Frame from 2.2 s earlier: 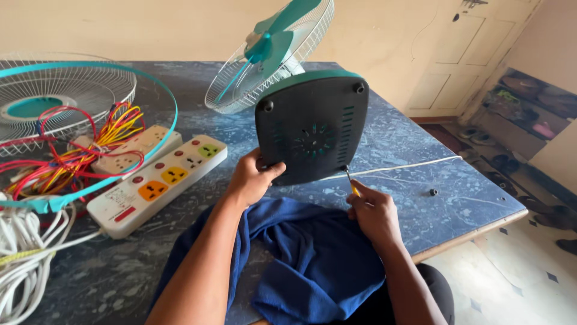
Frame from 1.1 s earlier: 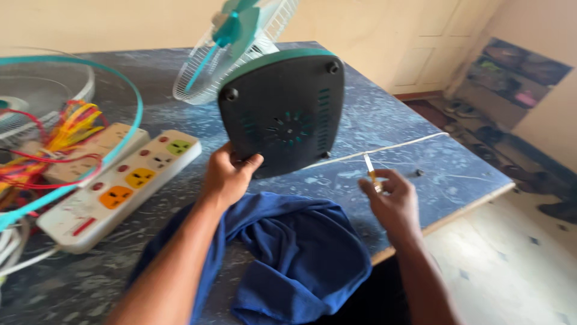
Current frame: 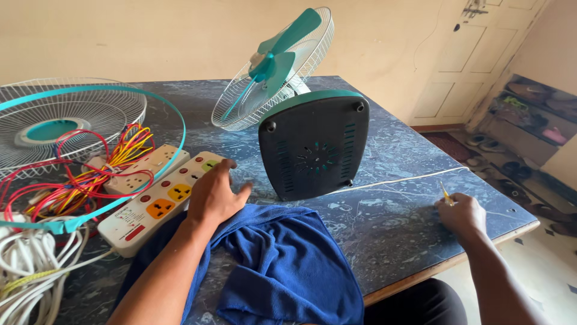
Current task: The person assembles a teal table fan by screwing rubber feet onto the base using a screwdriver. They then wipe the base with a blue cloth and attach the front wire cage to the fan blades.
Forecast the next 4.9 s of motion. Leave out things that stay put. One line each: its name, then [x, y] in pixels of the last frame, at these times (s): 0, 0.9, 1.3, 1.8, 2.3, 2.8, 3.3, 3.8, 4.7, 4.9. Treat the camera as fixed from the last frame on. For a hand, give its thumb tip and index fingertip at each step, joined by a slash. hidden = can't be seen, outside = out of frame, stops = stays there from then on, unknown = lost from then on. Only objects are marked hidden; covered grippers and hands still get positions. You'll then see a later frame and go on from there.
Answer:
yellow screwdriver with red cap: [446, 197] [292, 184] [293, 190] [300, 191] [300, 191] [300, 189] [295, 188] [309, 196] [303, 221] [302, 219]
left hand: [252, 182]/[234, 162] [280, 193]/[265, 180] [289, 207]/[268, 184] [288, 205]/[273, 192] [279, 206]/[270, 202] [289, 206]/[277, 201] [287, 203]/[282, 196] [276, 200]/[278, 196] [283, 203]/[280, 199] [283, 201]/[280, 197]
right hand: [438, 202]/[447, 201] [295, 193]/[295, 186] [294, 200]/[296, 196] [299, 203]/[296, 195] [297, 202]/[295, 194] [296, 201]/[296, 195] [291, 201]/[292, 193] [310, 208]/[311, 195] [299, 227]/[304, 220] [299, 225]/[304, 219]

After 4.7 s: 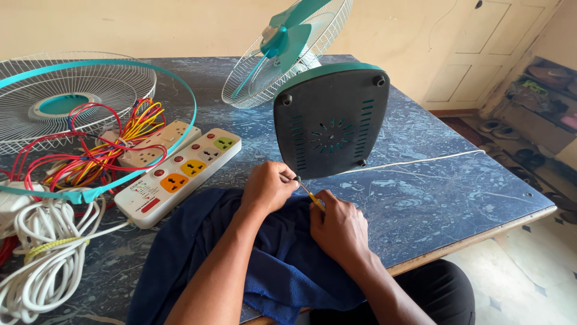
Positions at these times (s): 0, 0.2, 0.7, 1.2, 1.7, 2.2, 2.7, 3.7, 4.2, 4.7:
left hand: [296, 183]/[292, 179] [296, 181]/[293, 177] [296, 181]/[292, 178] [296, 183]/[292, 179] [296, 182]/[293, 179] [296, 179]/[293, 178] [292, 180]/[290, 161] [297, 175]/[294, 181] [296, 176]/[291, 178] [298, 176]/[284, 168]

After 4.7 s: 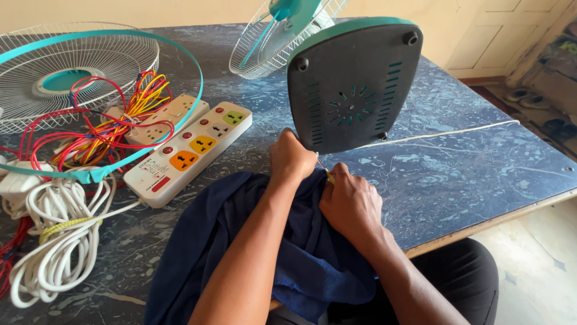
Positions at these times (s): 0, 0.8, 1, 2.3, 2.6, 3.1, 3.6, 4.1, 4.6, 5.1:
teal table fan with black base: [337, 50] [343, 49] [342, 49] [344, 38] [343, 40] [343, 42] [342, 42] [343, 42] [343, 44] [345, 46]
left hand: [314, 153]/[299, 144] [314, 153]/[305, 148] [314, 152]/[305, 140] [317, 131]/[307, 134] [317, 132]/[307, 136] [315, 135]/[306, 139] stops
right hand: [331, 185]/[336, 175] [330, 184]/[336, 175] [331, 183]/[337, 174] [329, 183]/[338, 181] [326, 180]/[341, 175] [324, 178]/[338, 183] [327, 180]/[334, 189] [329, 184]/[335, 188] [327, 182]/[335, 182] [327, 190]/[336, 175]

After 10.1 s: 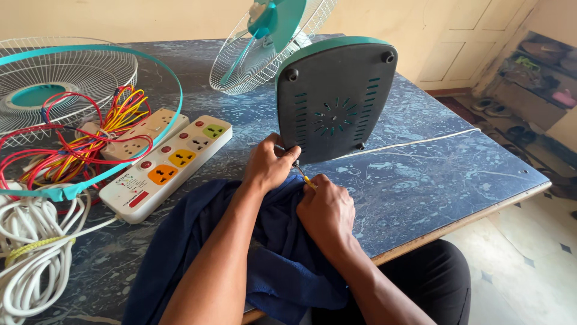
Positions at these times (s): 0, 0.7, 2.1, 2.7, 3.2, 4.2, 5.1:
yellow screwdriver with red cap: [308, 182] [309, 186] [306, 184] [311, 188] [363, 175] [441, 156] [441, 156]
blue cloth: [268, 244] [268, 244] [268, 244] [268, 244] [268, 244] [308, 196] [298, 132]
teal table fan with black base: [321, 63] [319, 64] [318, 64] [319, 60] [308, 51] stops
left hand: [298, 149]/[289, 150] [297, 152]/[287, 151] [296, 149]/[286, 154] [296, 148]/[286, 149] [295, 160]/[260, 134] [313, 143]/[297, 141] [297, 156]/[313, 122]
right hand: [308, 187]/[312, 187] [308, 191]/[314, 187] [306, 192]/[316, 189] [301, 189]/[312, 188] [352, 176]/[354, 173] [314, 195]/[307, 170] [300, 181]/[303, 138]

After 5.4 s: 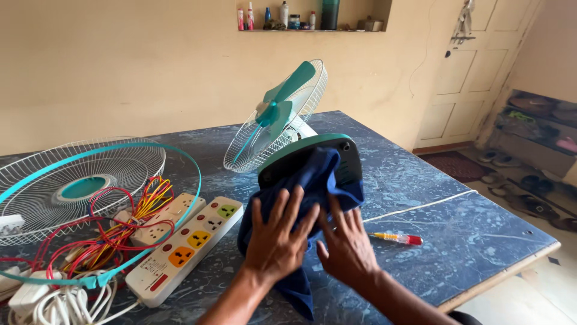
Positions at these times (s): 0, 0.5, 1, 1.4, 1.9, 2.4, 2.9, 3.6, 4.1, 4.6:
blue cloth: [305, 212] [335, 156] [334, 197] [328, 182] [325, 199] [340, 196] [325, 197] [332, 209] [309, 188] [301, 195]
left hand: [307, 235]/[316, 205] [312, 143]/[318, 125] [341, 174]/[338, 139] [318, 164]/[317, 133] [303, 225]/[314, 205] [319, 221]/[328, 197] [299, 219]/[299, 184] [287, 196]/[289, 172] [271, 153]/[265, 133] [264, 148]/[264, 148]
right hand: [317, 246]/[319, 206] [357, 159]/[379, 107] [351, 177]/[357, 146] [364, 152]/[357, 133] [349, 224]/[333, 196] [356, 218]/[352, 192] [335, 228]/[337, 198] [369, 177]/[369, 184] [324, 153]/[339, 124] [299, 155]/[301, 142]

